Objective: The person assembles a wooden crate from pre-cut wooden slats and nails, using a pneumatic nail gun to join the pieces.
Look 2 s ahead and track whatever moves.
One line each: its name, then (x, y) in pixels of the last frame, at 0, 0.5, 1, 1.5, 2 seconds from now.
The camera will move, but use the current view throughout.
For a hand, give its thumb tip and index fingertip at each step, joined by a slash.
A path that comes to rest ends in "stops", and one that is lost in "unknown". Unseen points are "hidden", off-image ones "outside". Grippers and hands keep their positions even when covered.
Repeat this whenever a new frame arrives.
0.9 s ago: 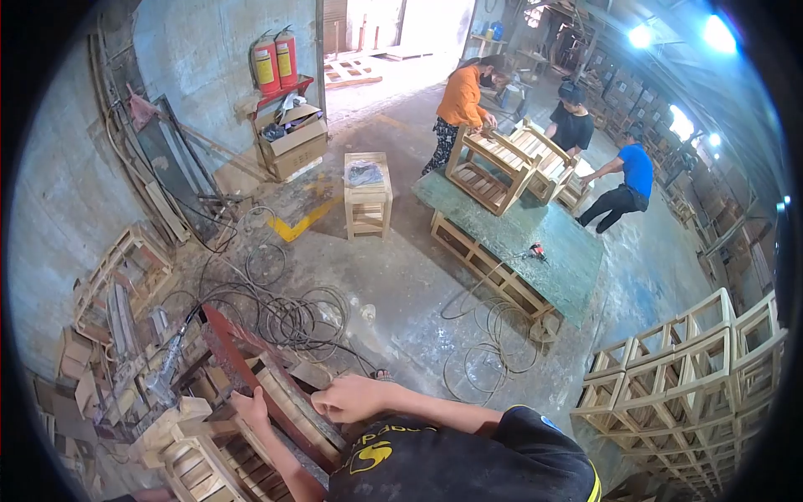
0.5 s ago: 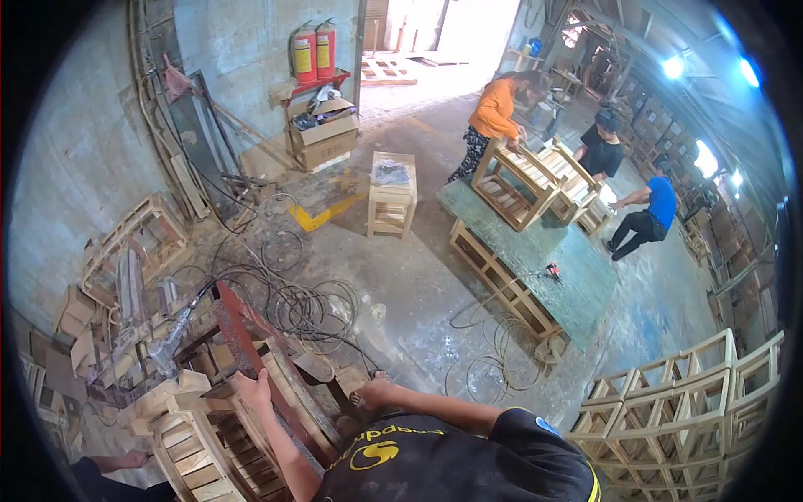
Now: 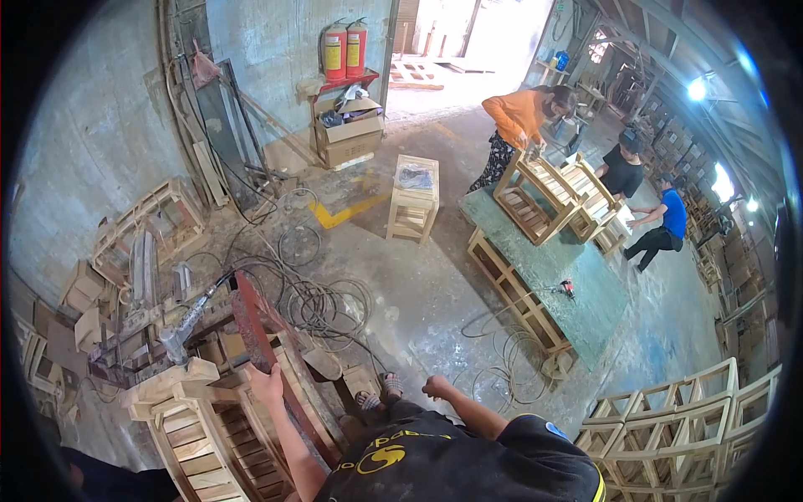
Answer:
right hand: (422, 391)/(428, 395) (413, 387)/(418, 392) (408, 389)/(413, 392) (394, 382)/(401, 384) (392, 385)/(396, 382)

